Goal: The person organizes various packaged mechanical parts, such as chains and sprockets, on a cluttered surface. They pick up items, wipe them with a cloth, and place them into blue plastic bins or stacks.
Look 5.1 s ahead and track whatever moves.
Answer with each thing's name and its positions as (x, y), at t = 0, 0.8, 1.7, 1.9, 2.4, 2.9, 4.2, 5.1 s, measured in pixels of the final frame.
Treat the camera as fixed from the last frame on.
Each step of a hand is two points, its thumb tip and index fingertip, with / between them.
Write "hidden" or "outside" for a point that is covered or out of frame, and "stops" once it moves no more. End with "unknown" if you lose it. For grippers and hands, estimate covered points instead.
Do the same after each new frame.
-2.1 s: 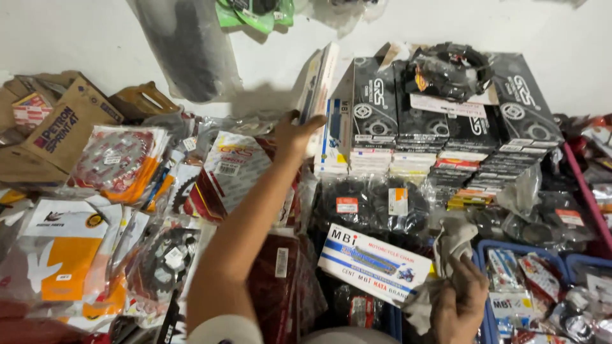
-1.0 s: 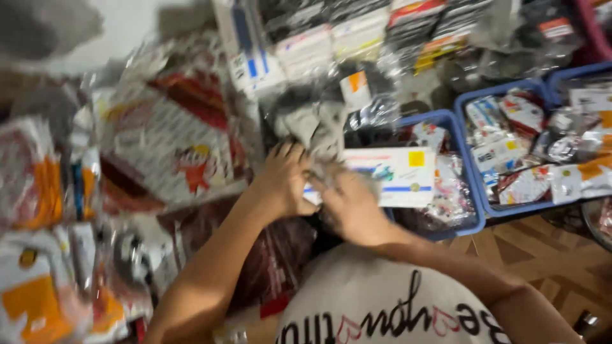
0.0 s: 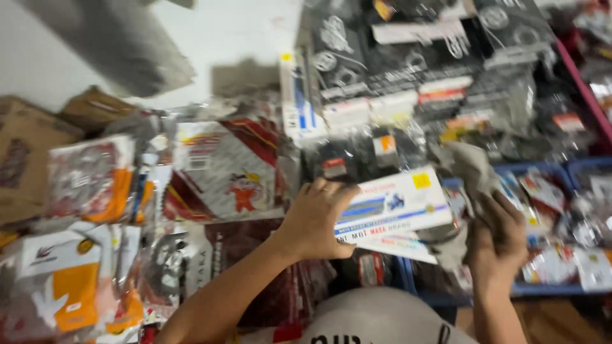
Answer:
grey wiping cloth: (467, 196) (427, 188) (372, 172) (410, 177) (443, 195) (436, 188) (356, 179) (416, 193)
white and blue MBI chain box: (382, 207) (297, 78) (299, 89) (299, 89) (299, 89) (299, 89) hidden hidden
white and blue MBI chain box: (394, 247) (394, 247) (402, 220) (388, 216) (387, 221) (335, 188) (292, 106) (292, 106)
left hand: (347, 246)/(356, 190) (303, 105)/(296, 94) (340, 241)/(353, 193) (344, 242)/(378, 188) (349, 246)/(380, 203) (304, 239)/(297, 181) (319, 239)/(328, 201) (337, 241)/(369, 197)
right hand: (478, 225)/(484, 199) (424, 230)/(422, 203) (365, 214)/(358, 200) (403, 218)/(402, 197) (450, 223)/(455, 203) (440, 226)/(441, 200) (358, 228)/(347, 203) (420, 227)/(415, 211)

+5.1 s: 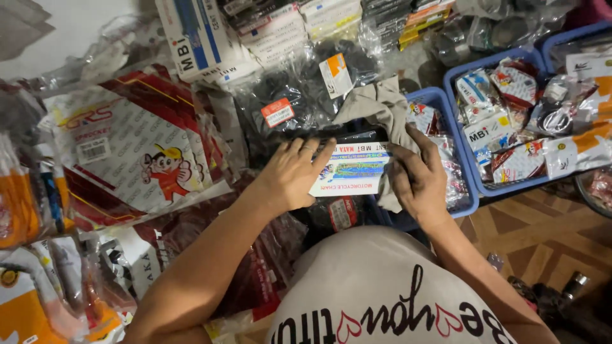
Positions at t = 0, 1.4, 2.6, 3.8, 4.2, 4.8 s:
grey wiping cloth: (384, 124) (370, 143) (341, 129) (383, 130) (278, 131) (232, 135)
white and blue MBI chain box: (349, 169) (76, 7) hidden outside stops
black GRS chain box: hidden (324, 186) (321, 168) (309, 196) (185, 162) (84, 117)
left hand: (309, 198)/(332, 141) (182, 69)/(113, 41) (273, 164)/(273, 155) (303, 200)/(303, 156) (240, 209)/(224, 156) (154, 139)/(152, 102)
right hand: (395, 164)/(387, 147) (394, 174)/(385, 150) (365, 152)/(349, 132) (401, 149)/(391, 122) (304, 176)/(295, 173) (257, 101)/(228, 94)

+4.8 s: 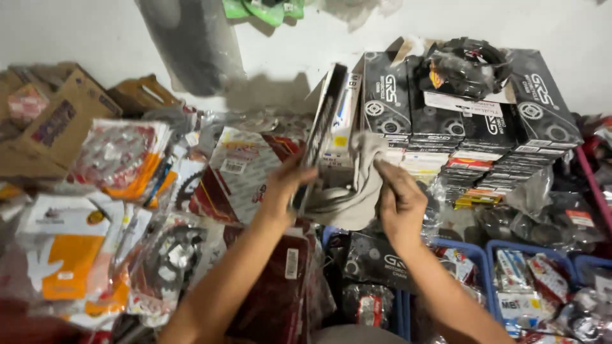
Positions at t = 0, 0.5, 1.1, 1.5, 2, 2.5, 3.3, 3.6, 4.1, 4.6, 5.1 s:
grey wiping cloth: (356, 189) (375, 247) (371, 222) (437, 215) (467, 248) (413, 243) (414, 247) (415, 249) (398, 253) (436, 241) (391, 253)
black GRS chain box: (320, 134) (349, 97) (332, 110) (358, 106) (364, 125) (361, 121) (360, 100) (367, 99) stops
black GRS chain box: (387, 261) (387, 261) (387, 261) (387, 261) (387, 261) (393, 248) (395, 257) (396, 258) (382, 263) (388, 259) (370, 204)
left hand: (326, 164)/(316, 145) (356, 125)/(334, 110) (325, 114)/(317, 106) (350, 107)/(344, 93) (359, 154)/(349, 106) (365, 153)/(356, 102) (359, 147)/(368, 115) (402, 219)/(390, 171) (359, 247)/(363, 237) (338, 258)/(348, 238) (315, 231)/(322, 207)
right hand: (385, 178)/(373, 165) (389, 209)/(380, 202) (375, 216)/(380, 191) (481, 226)/(486, 196) (475, 258)/(472, 239) (400, 288)/(400, 234) (398, 290)/(404, 248) (396, 296)/(404, 241) (393, 286)/(392, 239) (456, 246)/(460, 235) (388, 211)/(385, 201)

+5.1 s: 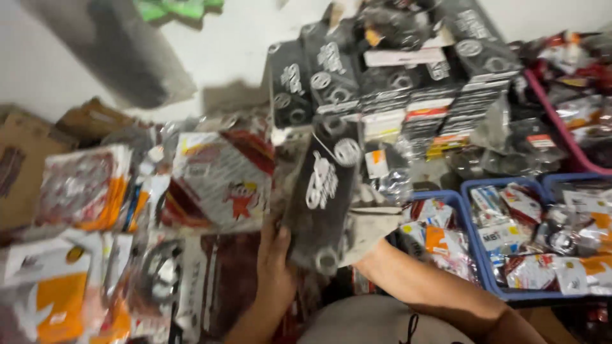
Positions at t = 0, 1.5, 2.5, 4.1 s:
grey wiping cloth: (368, 229) (333, 183) (327, 190) (321, 201)
black GRS chain box: (323, 191) (285, 79) stops
bagged black ring-shaped part with white label: (402, 29) (402, 29) (414, 18) (592, 27)
left hand: (284, 232)/(287, 206) (322, 203)/(331, 161) (314, 198)/(319, 169) (296, 205)/(305, 190)
right hand: (353, 190)/(350, 180) (380, 98)/(377, 80) (405, 40)/outside (591, 55)/(604, 18)

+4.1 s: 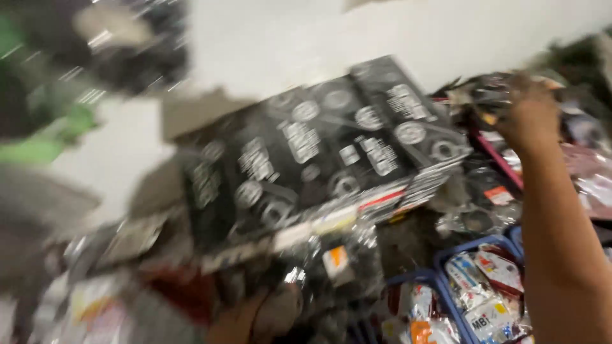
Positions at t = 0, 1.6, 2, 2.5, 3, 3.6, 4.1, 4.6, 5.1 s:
grey wiping cloth: (282, 304) (279, 327) (279, 342) outside (322, 343) outside outside outside (282, 341)
black GRS chain box: (258, 172) (258, 172) (259, 170) (348, 302) outside (316, 330) outside outside outside
left hand: (253, 318)/(261, 294) outside/(265, 304) outside/(267, 324) outside/(251, 338) (295, 331)/(311, 314) outside outside/(282, 339) outside (258, 329)/(266, 297)
right hand: (508, 119)/(510, 87) (233, 193)/(253, 176) (259, 203)/(254, 205) outside/(405, 335) outside/(380, 338) (423, 327)/(379, 323) outside outside/(411, 334) outside

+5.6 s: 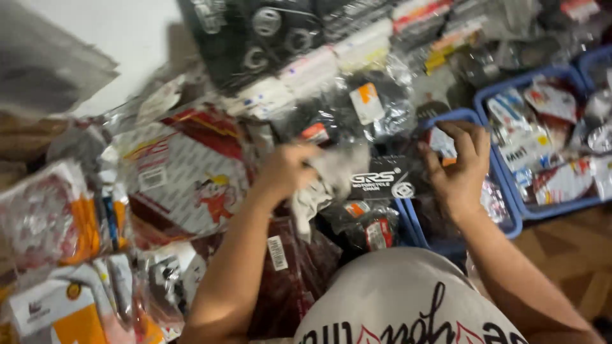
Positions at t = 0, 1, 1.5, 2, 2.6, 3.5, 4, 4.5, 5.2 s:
grey wiping cloth: (325, 183) (335, 195) (264, 115) (330, 124) (381, 192) (328, 116) (359, 129) (368, 163) (289, 121)
black GRS chain box: (375, 179) (312, 198) (312, 198) (312, 198) (312, 198) (312, 198) (312, 198) (312, 198) hidden
black GRS chain box: hidden outside (305, 60) (371, 158) (359, 153) (371, 166) (405, 164) (411, 165) (353, 185)
left hand: (314, 175)/(318, 160) (311, 188)/(322, 182) (257, 131)/(237, 105) (300, 135)/(313, 115) (404, 196)/(405, 185) (317, 123)/(316, 104) (337, 141)/(346, 113) (360, 147)/(352, 128) (270, 103)/(272, 92)
right hand: (417, 144)/(439, 126) outside (346, 79)/(326, 57) (405, 203)/(394, 181) (406, 186)/(431, 146) (402, 218)/(399, 184) (445, 174)/(436, 175) (434, 180)/(444, 169) (397, 199)/(390, 166)

